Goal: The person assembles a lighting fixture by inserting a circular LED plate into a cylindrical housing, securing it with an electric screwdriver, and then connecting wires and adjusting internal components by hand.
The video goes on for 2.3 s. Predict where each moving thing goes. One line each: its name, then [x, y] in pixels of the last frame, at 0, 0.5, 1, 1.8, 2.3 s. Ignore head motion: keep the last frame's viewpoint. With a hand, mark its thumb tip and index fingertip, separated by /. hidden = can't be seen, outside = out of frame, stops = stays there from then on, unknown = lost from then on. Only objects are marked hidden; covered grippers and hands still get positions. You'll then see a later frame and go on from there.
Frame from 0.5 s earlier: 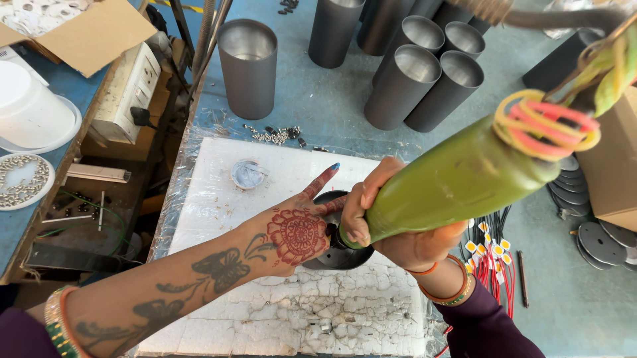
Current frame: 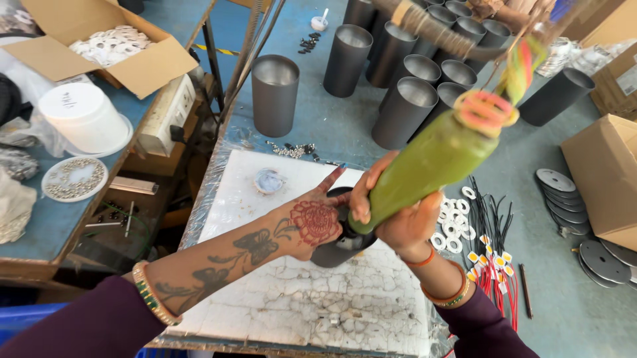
green electric screwdriver: [426, 167] [511, 131] [463, 169] [437, 186] [457, 177]
left hand: [319, 235]/[312, 242] [275, 221]/[292, 203] [341, 283]/[296, 203] [344, 276]/[319, 222] [339, 274]/[312, 216]
right hand: [454, 194]/[376, 182] [617, 151]/[480, 149] [535, 184]/[419, 188] [459, 200]/[402, 203] [520, 192]/[411, 192]

